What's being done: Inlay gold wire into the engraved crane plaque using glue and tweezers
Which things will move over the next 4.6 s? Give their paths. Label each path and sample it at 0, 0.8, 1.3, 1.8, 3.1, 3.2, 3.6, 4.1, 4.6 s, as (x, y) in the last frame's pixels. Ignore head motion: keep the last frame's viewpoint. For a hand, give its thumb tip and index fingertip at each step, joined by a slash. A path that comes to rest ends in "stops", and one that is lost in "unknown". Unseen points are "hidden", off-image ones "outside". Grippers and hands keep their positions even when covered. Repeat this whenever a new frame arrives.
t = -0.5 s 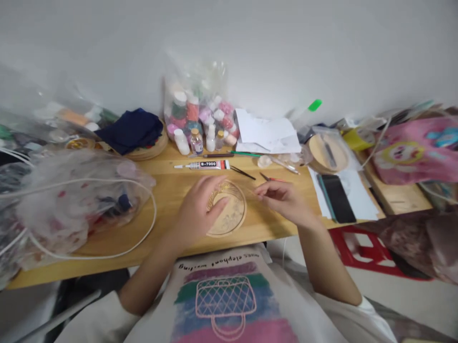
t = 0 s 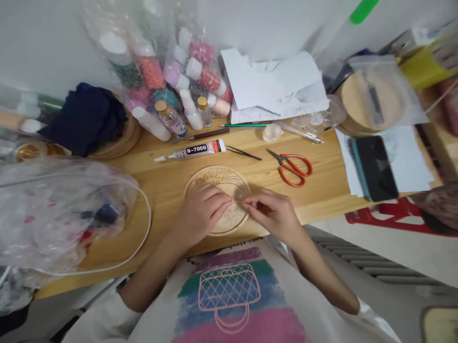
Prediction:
thin gold wire: (238, 200) (229, 180) stops
left hand: (231, 201)/(230, 203) (211, 190)/(215, 182) (216, 199)/(218, 183) stops
right hand: (245, 205)/(242, 206) (242, 183)/(241, 184) (240, 182)/(238, 180) stops

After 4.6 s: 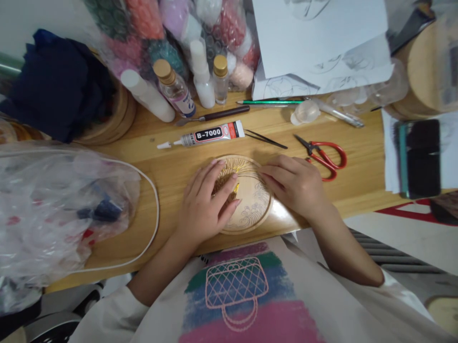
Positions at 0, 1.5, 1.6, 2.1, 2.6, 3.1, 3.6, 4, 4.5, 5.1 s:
thin gold wire: (248, 172) (255, 183) (255, 182) (252, 176) (250, 175) (252, 174) stops
left hand: (234, 198)/(237, 178) (250, 183)/(253, 186) (247, 181)/(250, 184) (239, 176)/(241, 179) (237, 178)/(239, 178) (235, 177)/(237, 181) (234, 177)/(237, 181) (233, 176)/(235, 179) (240, 178)/(239, 180) (238, 176)/(236, 178)
right hand: (261, 172)/(257, 171) (261, 187)/(258, 188) (262, 185)/(259, 187) (262, 181)/(260, 185) (261, 178)/(258, 182) (267, 178)/(264, 180) (271, 183)/(268, 187) (270, 185)/(267, 190) (270, 187)/(266, 189) (272, 186)/(268, 186)

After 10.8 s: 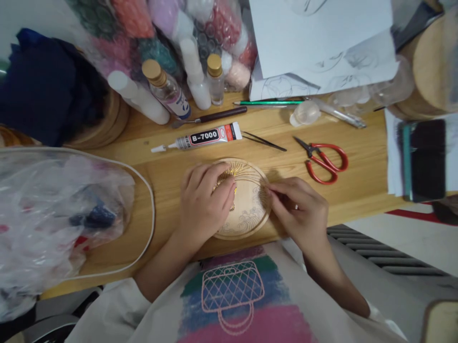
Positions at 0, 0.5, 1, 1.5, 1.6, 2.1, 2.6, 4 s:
thin gold wire: (251, 181) (252, 181) (253, 181) (249, 190) (249, 192) (248, 194) (248, 191) (252, 190)
left hand: (234, 183)/(235, 182) (232, 183)/(236, 182) (232, 183)/(235, 183) (239, 191)/(245, 193) (242, 194)/(247, 196) (240, 196)/(247, 197) (240, 195)/(246, 198) (243, 193)/(245, 194)
right hand: (271, 192)/(265, 188) (274, 192)/(266, 190) (274, 193)/(266, 190) (261, 202)/(253, 194) (257, 198)/(250, 198) (253, 196)/(248, 202) (255, 195)/(251, 201) (262, 193)/(261, 195)

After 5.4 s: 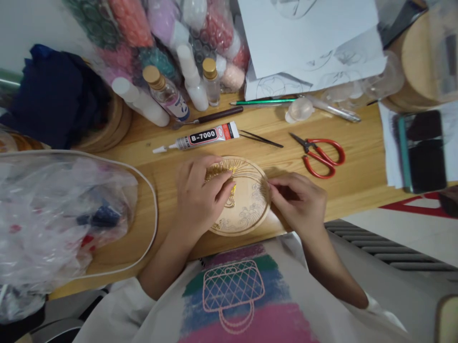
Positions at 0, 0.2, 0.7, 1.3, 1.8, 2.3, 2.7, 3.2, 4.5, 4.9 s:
thin gold wire: (251, 176) (250, 175) (251, 175) (251, 175) (251, 175) (251, 175) (250, 176) (251, 176) (240, 176) (240, 175)
left hand: (232, 181)/(232, 176) (231, 180)/(232, 178) (231, 194)/(231, 173) (233, 198)/(232, 173) stops
right hand: (269, 185)/(266, 185) (268, 184)/(265, 185) (269, 182)/(267, 183) (268, 182)/(266, 183) (267, 182)/(266, 183) (267, 181)/(267, 182) (266, 182)/(266, 183) (273, 178)/(270, 180) (237, 172)/(242, 177) (239, 174)/(242, 177)

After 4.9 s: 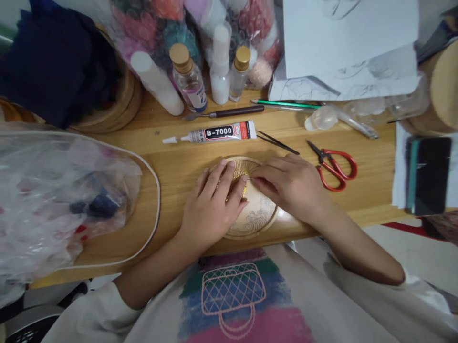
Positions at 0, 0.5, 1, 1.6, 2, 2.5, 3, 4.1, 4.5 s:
thin gold wire: (251, 177) (261, 179) stops
black tweezers: (279, 143) (280, 142) (320, 152) (297, 187) (296, 195) (302, 196) (287, 198) stops
right hand: (252, 176)/(254, 180) (285, 143)/(285, 143) (319, 159)/(320, 157) (282, 185)/(283, 178) (278, 185)/(279, 186) (281, 185)/(284, 189) (281, 182)/(286, 193) stops

